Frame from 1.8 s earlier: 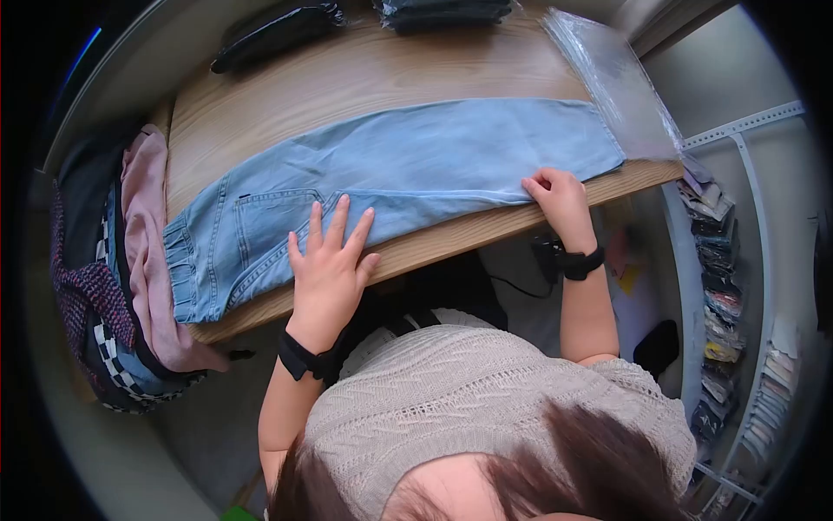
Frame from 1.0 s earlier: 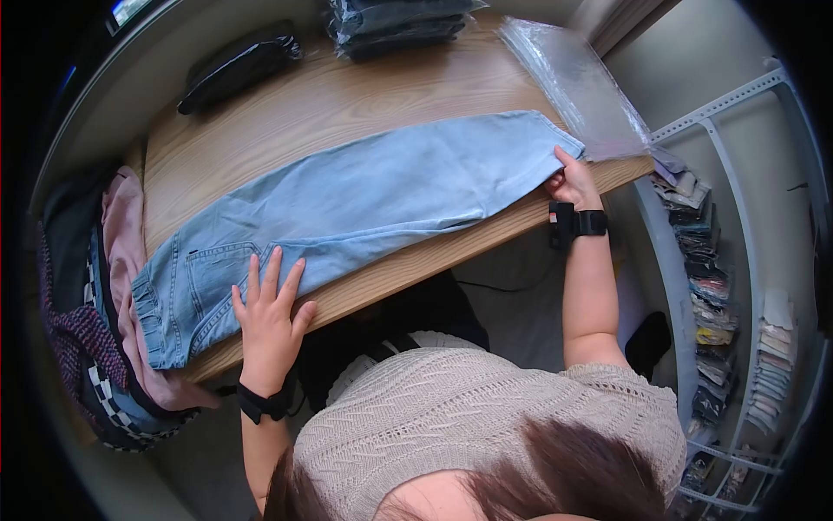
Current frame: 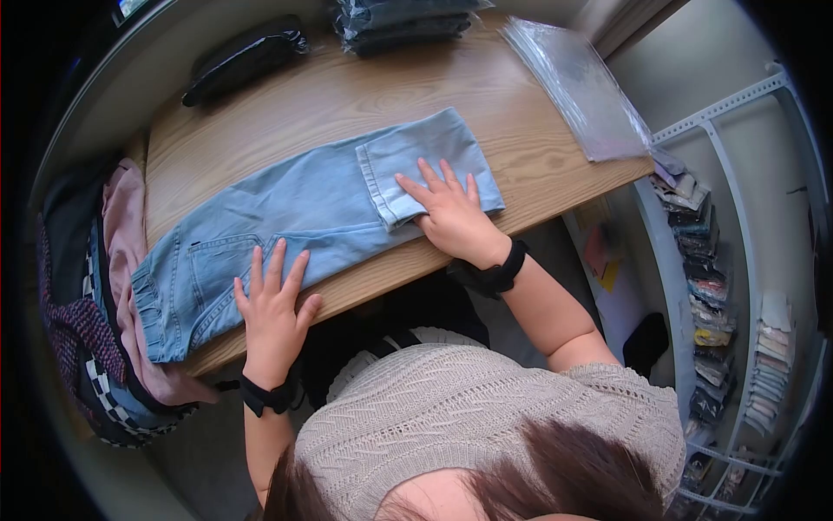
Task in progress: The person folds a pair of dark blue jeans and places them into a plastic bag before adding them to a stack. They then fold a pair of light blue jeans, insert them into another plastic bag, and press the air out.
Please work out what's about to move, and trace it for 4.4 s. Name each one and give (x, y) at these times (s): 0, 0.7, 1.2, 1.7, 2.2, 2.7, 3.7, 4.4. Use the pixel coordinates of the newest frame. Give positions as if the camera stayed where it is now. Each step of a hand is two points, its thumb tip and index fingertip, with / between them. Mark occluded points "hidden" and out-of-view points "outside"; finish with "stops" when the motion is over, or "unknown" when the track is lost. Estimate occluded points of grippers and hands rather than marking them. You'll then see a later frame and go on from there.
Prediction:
light blue jeans: (319, 215) (311, 212) (311, 208) (302, 210) (299, 216) (299, 224) (305, 216) (318, 199)
right hand: (423, 214)/(402, 176) (460, 109)/(448, 98) (441, 126)/(443, 119) (435, 147)/(433, 117) (380, 214)/(380, 181) (381, 207)/(378, 191) (445, 176)/(434, 132) (498, 178)/(489, 165)

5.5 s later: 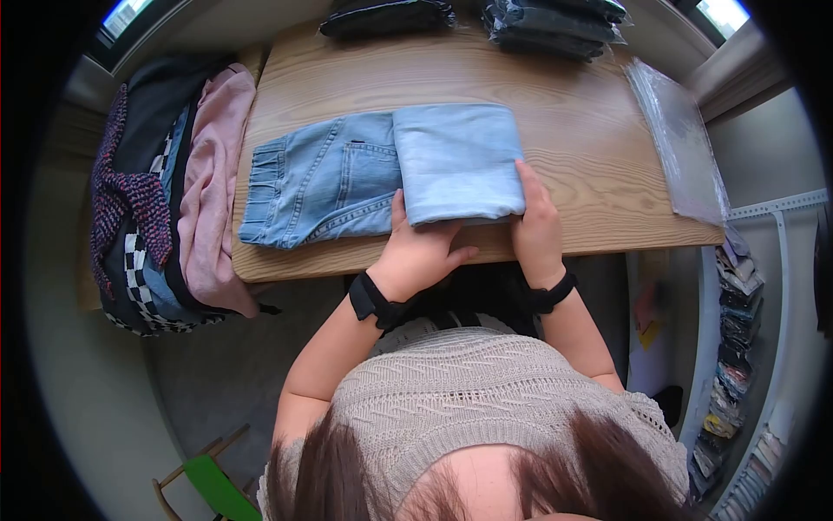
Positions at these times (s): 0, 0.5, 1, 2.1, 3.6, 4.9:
light blue jeans: (391, 169) (390, 171) (385, 171) (458, 159) (444, 163) (452, 162)
left hand: (472, 253)/(467, 210) (470, 256)/(468, 210) (467, 257)/(463, 214) (448, 248)/(452, 208) unknown
right hand: (522, 203)/(520, 161) (509, 197)/(489, 163) (473, 210)/(439, 175) (602, 217)/(585, 227) (587, 139)/(587, 145) (606, 224)/(596, 192)

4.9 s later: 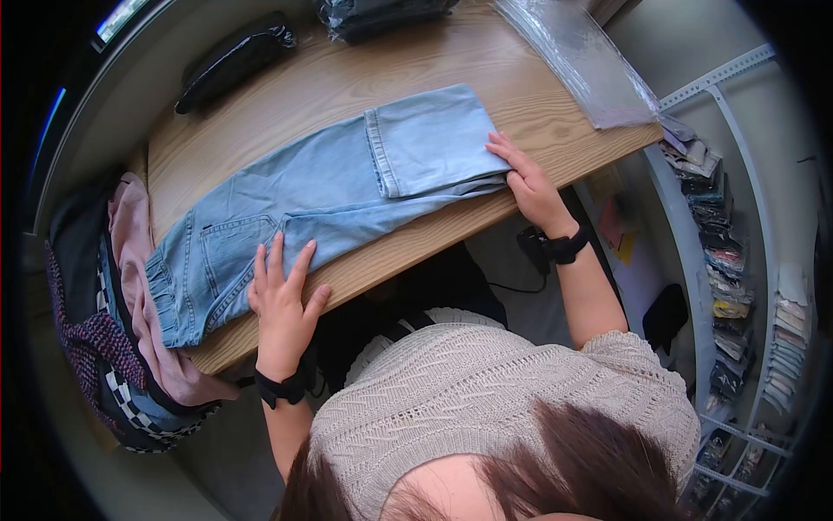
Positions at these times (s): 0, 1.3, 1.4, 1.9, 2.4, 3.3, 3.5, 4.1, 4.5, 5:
light blue jeans: (323, 189) (319, 194) (320, 193) (317, 191) (301, 202) (235, 241) (232, 246) (236, 243) (239, 228) (290, 204)
right hand: (512, 176)/(486, 148) (471, 180)/(474, 148) (470, 182)/(478, 145) (493, 156)/(476, 148) (433, 173)/(432, 162) (339, 237)/(293, 230) (344, 238)/(297, 232) (294, 275)/(257, 258) (290, 293)/(258, 261) (302, 309)/(273, 272)

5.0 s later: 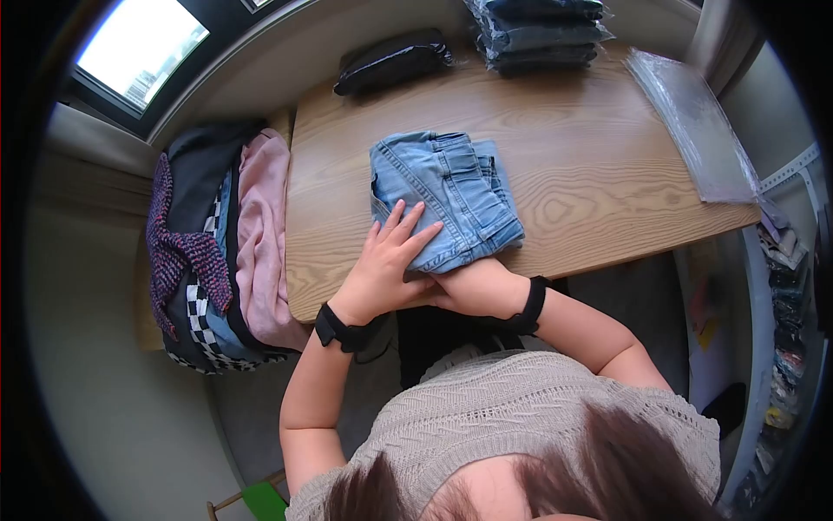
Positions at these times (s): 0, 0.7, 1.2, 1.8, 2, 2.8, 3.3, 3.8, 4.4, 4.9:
light blue jeans: (442, 199) (442, 197) (452, 206) (455, 197) (460, 198) (451, 217) (464, 210) (472, 196) stops
left hand: (427, 277)/(438, 226) (419, 272)/(447, 233) (425, 274)/(451, 228) (470, 239)/(471, 201) (477, 259)/(500, 219) (464, 270)/(455, 223) (472, 285)/(464, 233) (477, 271)/(469, 224) unknown
right hand: (426, 290)/(411, 251) (449, 140)/(459, 136) (481, 157)/(494, 159) (508, 198)/(516, 187) (510, 184)/(512, 181) (517, 251)/(519, 258) (529, 201)/(509, 169) (696, 162)/(701, 166) (706, 154)/(705, 156) (698, 152)/(697, 152)

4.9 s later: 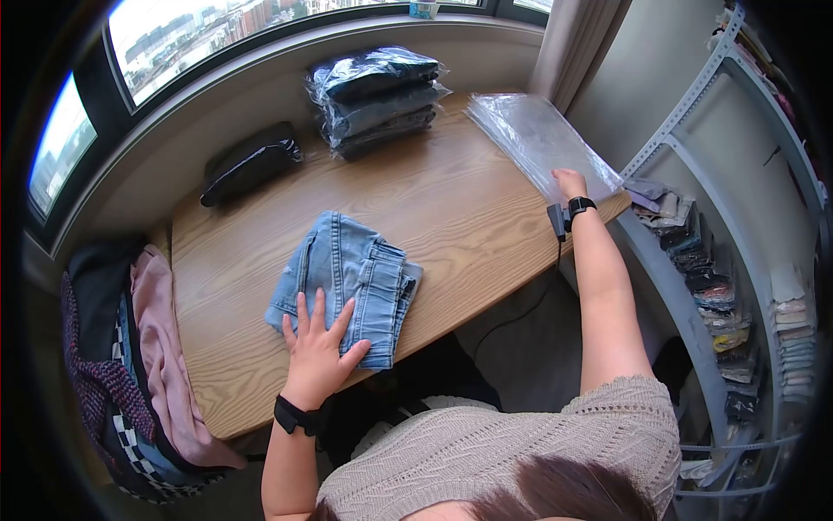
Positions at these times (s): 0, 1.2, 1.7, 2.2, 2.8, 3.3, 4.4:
light blue jeans: (344, 287) (344, 287) (344, 287) (355, 293) (462, 270) (418, 313) (323, 316)
clear plastic bag: (544, 143) (240, 236) (237, 264) (247, 300) (273, 295) (266, 299) (236, 314)
left hand: (367, 345)/(349, 304) (294, 319)/(308, 289) (357, 341)/(348, 301) (378, 349)/(362, 309) (338, 374)/(325, 341) (334, 374)/(310, 344) (315, 410)/(315, 396)
right hand: (552, 171)/(552, 170) (244, 348)/(250, 337) (256, 372)/(249, 346) (413, 304)/(401, 306) (504, 288)/(487, 270) (478, 315)/(454, 300) (359, 322)/(350, 325)

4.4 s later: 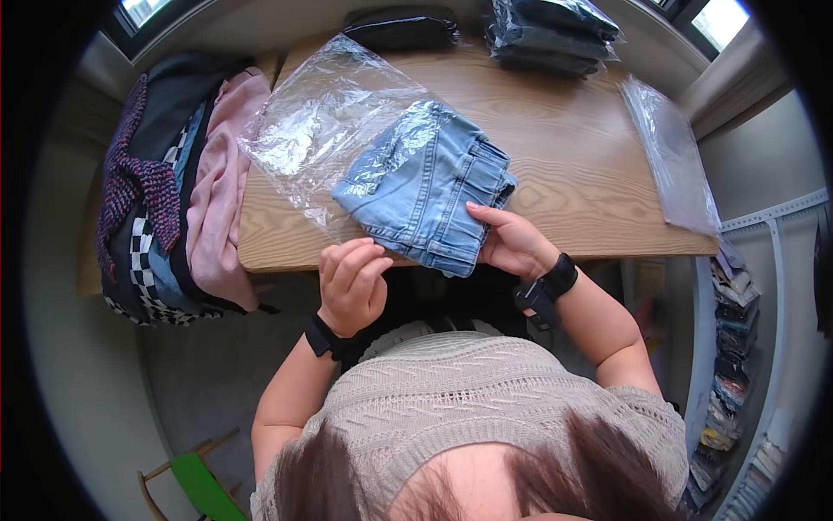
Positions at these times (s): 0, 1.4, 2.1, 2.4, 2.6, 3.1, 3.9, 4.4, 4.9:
light blue jeans: (428, 185) (349, 119) (348, 142) (354, 157) (363, 163) (370, 155) (401, 175) (441, 186) (488, 180)
clear plastic bag: (341, 141) (356, 130) (349, 156) (358, 171) (361, 177) (366, 165) (387, 177) (385, 176) (379, 147)
left hand: (379, 270)/(391, 255) (442, 290)/(436, 248) (270, 218)/(278, 217) (253, 176)/(264, 179) (255, 177)/(265, 180) (280, 178)/(296, 199) (284, 150)/(284, 153) (279, 150)/(280, 156) (273, 136)/(262, 133)
right hand: (469, 204)/(452, 205) (363, 134)/(353, 136) (382, 149)/(380, 126) (394, 156)/(386, 129) (407, 160)/(399, 141) (411, 161)/(404, 150) (457, 158)/(442, 153) (497, 170)/(488, 173) (530, 211)/(521, 194)

